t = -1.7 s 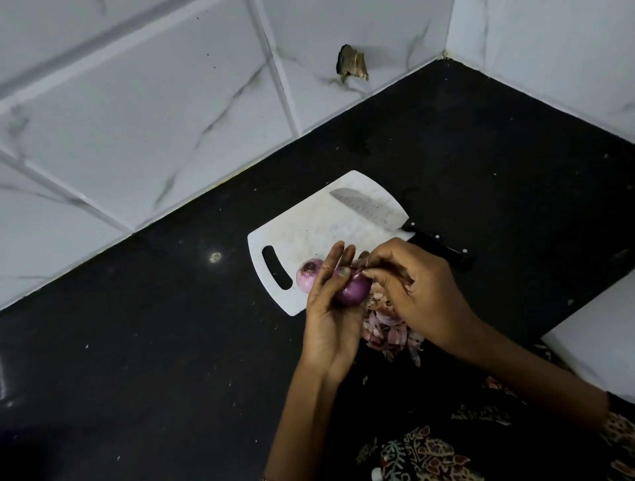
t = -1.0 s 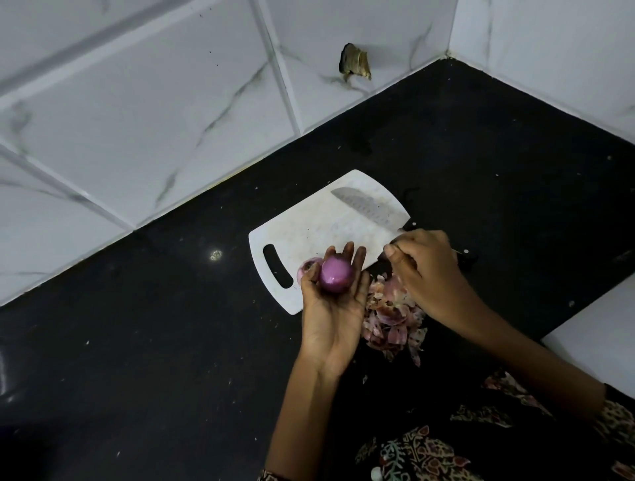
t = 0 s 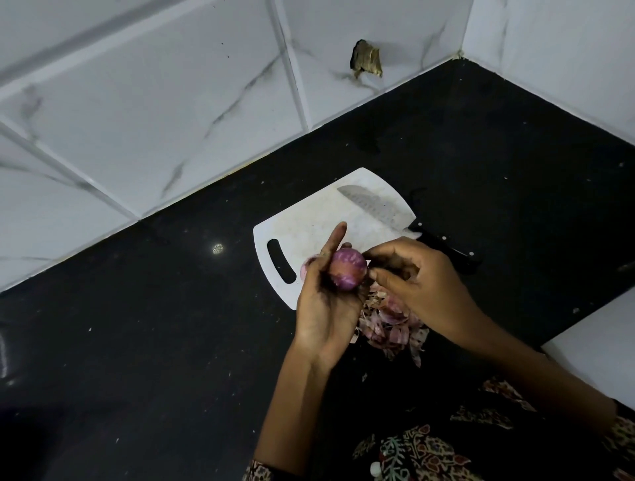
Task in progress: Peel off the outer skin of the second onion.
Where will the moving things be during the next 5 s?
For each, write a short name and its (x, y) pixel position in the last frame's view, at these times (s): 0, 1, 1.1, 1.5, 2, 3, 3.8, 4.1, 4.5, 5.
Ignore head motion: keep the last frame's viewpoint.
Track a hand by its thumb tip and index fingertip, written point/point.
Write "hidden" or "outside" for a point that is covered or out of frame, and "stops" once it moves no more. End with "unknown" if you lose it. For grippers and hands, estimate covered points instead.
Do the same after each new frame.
small purple onion: (347, 269) (358, 262) (356, 263) (359, 264) (352, 263) (351, 264) (351, 266) (348, 269) (355, 269) (361, 260)
left hand: (329, 252)/(349, 232) (352, 252)/(363, 227) (354, 253)/(366, 227) (355, 258)/(373, 227) (352, 256)/(361, 224) (346, 256)/(358, 234) (337, 252)/(345, 234) (356, 245)/(354, 240) (349, 243)/(357, 244) (351, 247)/(362, 230)
right hand: (368, 271)/(362, 256) (370, 259)/(365, 249) (369, 263)/(363, 253) (375, 257)/(371, 253) (369, 261)/(365, 255) (373, 246)/(368, 244) (387, 238)/(387, 236) (360, 256)/(373, 232) (362, 259)/(362, 252) (377, 245)/(378, 240)

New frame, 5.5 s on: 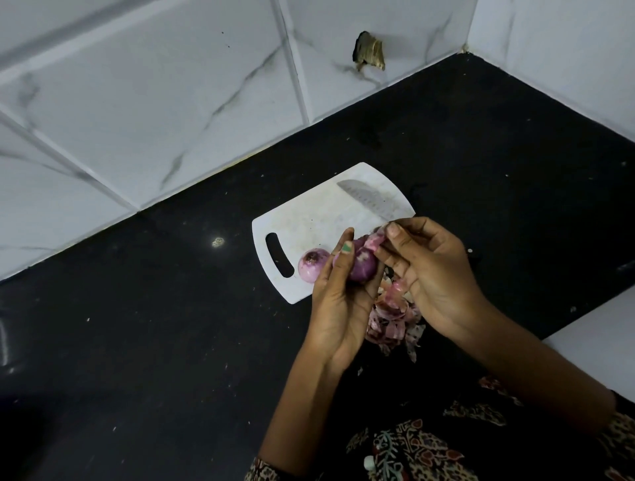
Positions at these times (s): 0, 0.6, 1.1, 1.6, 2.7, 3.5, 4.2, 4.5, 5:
small purple onion: (359, 263) (348, 267) (338, 261) (338, 254) (366, 259) (349, 251) (290, 225) stops
left hand: (363, 246)/(364, 231) (339, 257)/(344, 250) (323, 251)/(347, 239) (318, 252)/(368, 246) (347, 247)/(372, 306) (355, 256)/(353, 241) (288, 231)/(283, 217) (292, 235)/(277, 216) (289, 235)/(274, 220)
right hand: (388, 228)/(388, 225) (413, 232)/(399, 228) (397, 253)/(392, 250) (346, 279)/(339, 234) (368, 244)/(367, 256) (355, 253)/(350, 234) (295, 229)/(285, 213) (299, 230)/(285, 210) (308, 214)/(294, 201)

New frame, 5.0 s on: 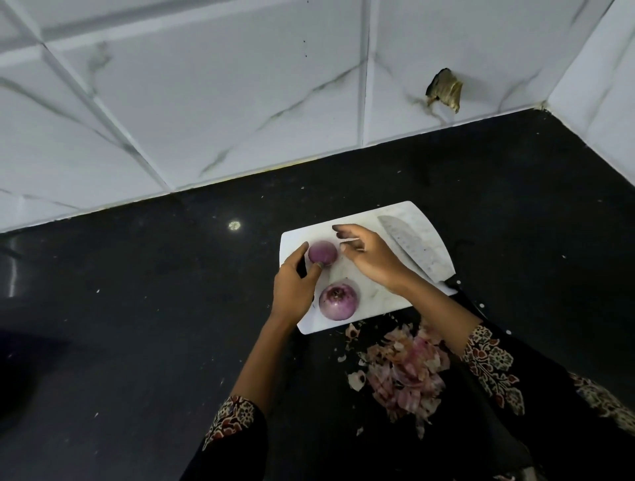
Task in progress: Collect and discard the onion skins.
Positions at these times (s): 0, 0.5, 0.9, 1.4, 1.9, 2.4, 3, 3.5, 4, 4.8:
pile of onion skins: (405, 371) (405, 371) (405, 371) (399, 374) (405, 381) (414, 366) (403, 361) (407, 375) (403, 357) hidden
left hand: (319, 262)/(306, 241) (288, 327)/(279, 306) (357, 373)/(337, 338) (380, 369)/(352, 327) (386, 372)/(361, 321) (411, 375)/(400, 327) (421, 378)/(398, 332) (398, 402)/(358, 352) (411, 368)/(389, 327) (393, 377)/(402, 343)
right hand: (343, 245)/(332, 227) (386, 280)/(383, 261) (434, 331)/(422, 304) (413, 340)/(406, 306) (456, 371)/(454, 333) (422, 378)/(435, 342) (399, 367)/(405, 337) (434, 342)/(426, 312) (415, 356)/(390, 332) (385, 380)/(389, 385)

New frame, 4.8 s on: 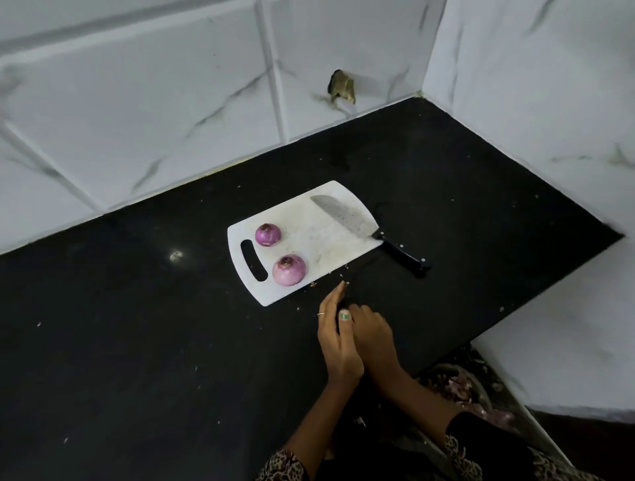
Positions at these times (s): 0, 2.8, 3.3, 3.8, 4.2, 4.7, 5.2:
left hand: (342, 307)/(345, 283) (493, 388)/(479, 372) (352, 351)/(301, 323) (320, 312)/(276, 299) (306, 307)/(261, 286) (311, 311)/(279, 286) (342, 313)/(338, 283)

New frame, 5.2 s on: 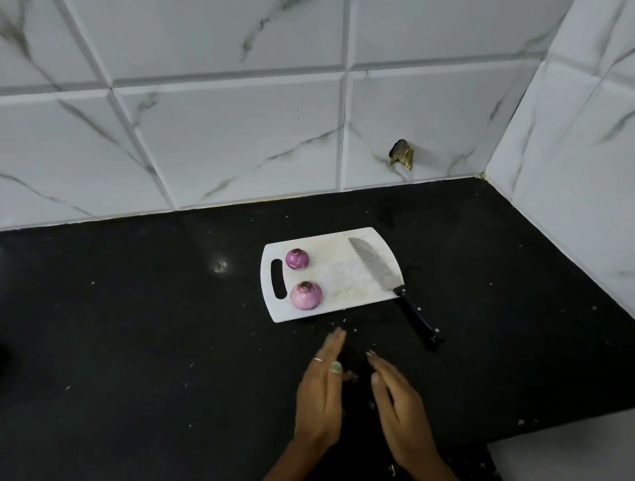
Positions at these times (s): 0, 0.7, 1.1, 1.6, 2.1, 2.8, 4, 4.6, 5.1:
pile of onion skins: (349, 380) (342, 399) (348, 400) (346, 397) (364, 405) (356, 412) outside outside outside
left hand: (336, 358)/(342, 328) (309, 356)/(300, 327) (342, 355)/(340, 324) (329, 357)/(319, 325) (353, 370)/(353, 339) (276, 381)/(314, 362) outside outside outside
right hand: (367, 372)/(360, 355) (384, 363)/(369, 368) (386, 358)/(383, 333) (385, 353)/(366, 361) (411, 381)/(389, 387) (343, 427)/(370, 391) (349, 403)/(364, 358) (358, 401)/(374, 364) outside

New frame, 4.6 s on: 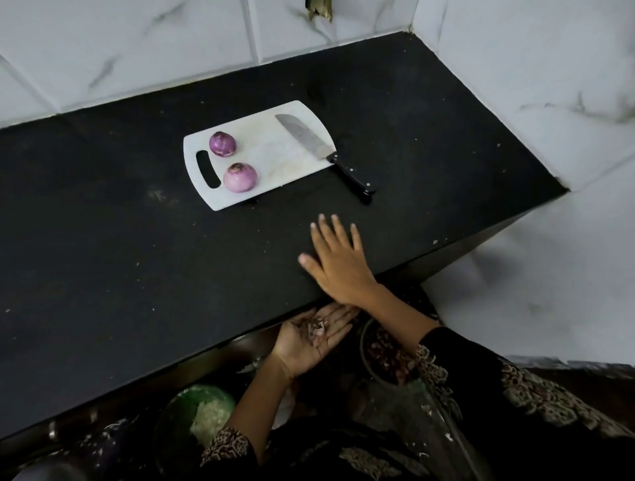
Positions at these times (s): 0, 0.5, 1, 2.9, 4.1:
pile of onion skins: (315, 328) (338, 336) (442, 336) hidden hidden
left hand: (317, 314)/(346, 312) (344, 316)/(373, 316) (445, 339)/(458, 345) (390, 217)/(407, 208) (202, 170)/(178, 146)
right hand: (302, 253)/(315, 226) (393, 326)/(386, 329) (442, 354)/(439, 342) (431, 194)/(434, 178) (300, 138)/(313, 122)

